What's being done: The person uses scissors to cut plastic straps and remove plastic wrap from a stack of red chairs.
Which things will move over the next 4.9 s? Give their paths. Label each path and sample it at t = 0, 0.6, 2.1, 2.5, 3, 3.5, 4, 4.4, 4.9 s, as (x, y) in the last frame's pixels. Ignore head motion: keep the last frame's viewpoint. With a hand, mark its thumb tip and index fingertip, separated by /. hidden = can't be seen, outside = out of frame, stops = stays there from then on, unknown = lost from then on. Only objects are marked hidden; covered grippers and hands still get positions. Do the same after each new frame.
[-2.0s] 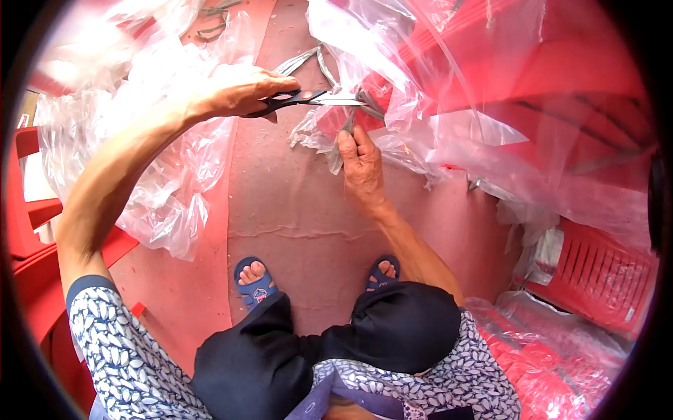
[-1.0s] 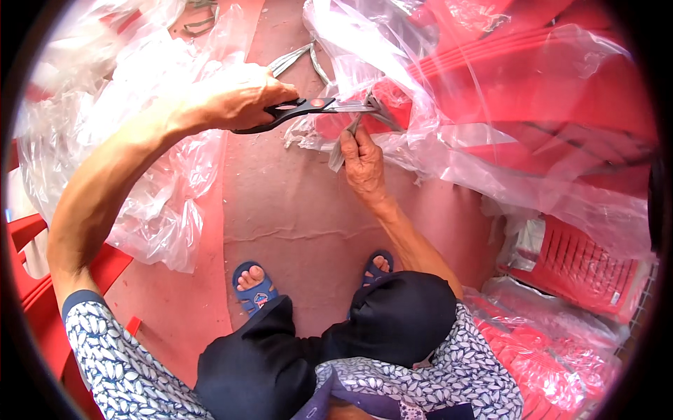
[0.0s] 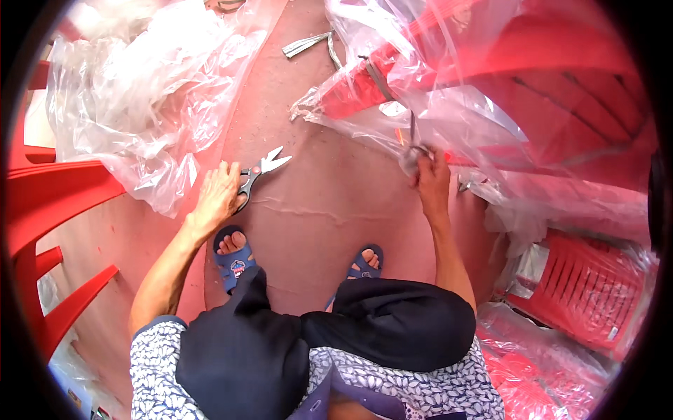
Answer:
gray plastic strap: (395, 101) (387, 94) (282, 143) (279, 145) (280, 147) (278, 141) (303, 14) outside outside
clear plastic chair wrap: (468, 100) (468, 100) (468, 100) (468, 100) (468, 100) (468, 100) (468, 100) (468, 100) (468, 69)
left hand: (238, 195)/(238, 172) (375, 70)/(376, 83) (166, 101)/(171, 108) (154, 101)/(160, 108) (151, 97)/(155, 109) (156, 82)/(163, 86) outside (291, 93)/(281, 83) (357, 75)/(355, 73)
right hand: (417, 156)/(414, 156) (400, 136)/(410, 112) (374, 185)/(371, 184) (376, 189)/(376, 185) (382, 189)/(381, 188) (380, 195)/(377, 196) (340, 165)/(344, 138) (372, 167)/(366, 159) (437, 129)/(414, 119)

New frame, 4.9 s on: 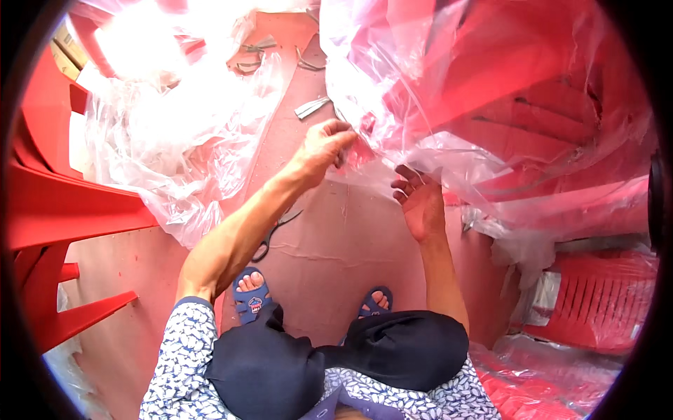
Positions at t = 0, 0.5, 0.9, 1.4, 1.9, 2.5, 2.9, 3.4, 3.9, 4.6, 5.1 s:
clear plastic chair wrap: (457, 115) (462, 110) (464, 92) (464, 92) hidden hidden hidden hidden hidden hidden hidden
left hand: (358, 135)/(357, 132) (374, 140)/(374, 140) outside/(338, 26) unknown
right hand: (429, 175)/(410, 169) (467, 176)/(463, 158) (443, 198)/(431, 191) unknown

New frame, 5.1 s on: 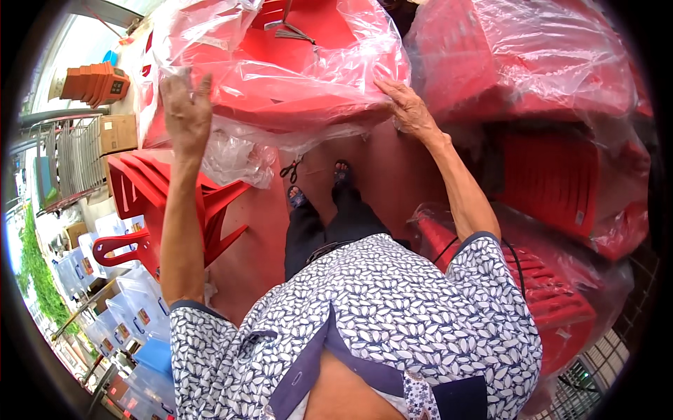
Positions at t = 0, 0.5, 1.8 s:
clear plastic chair wrap: (289, 73) (278, 74) (259, 36)
left hand: (212, 75)/(189, 72) (190, 88)/(170, 69) (96, 13)/(96, 14)
right hand: (382, 104)/(380, 81) (374, 90)/(377, 91) outside

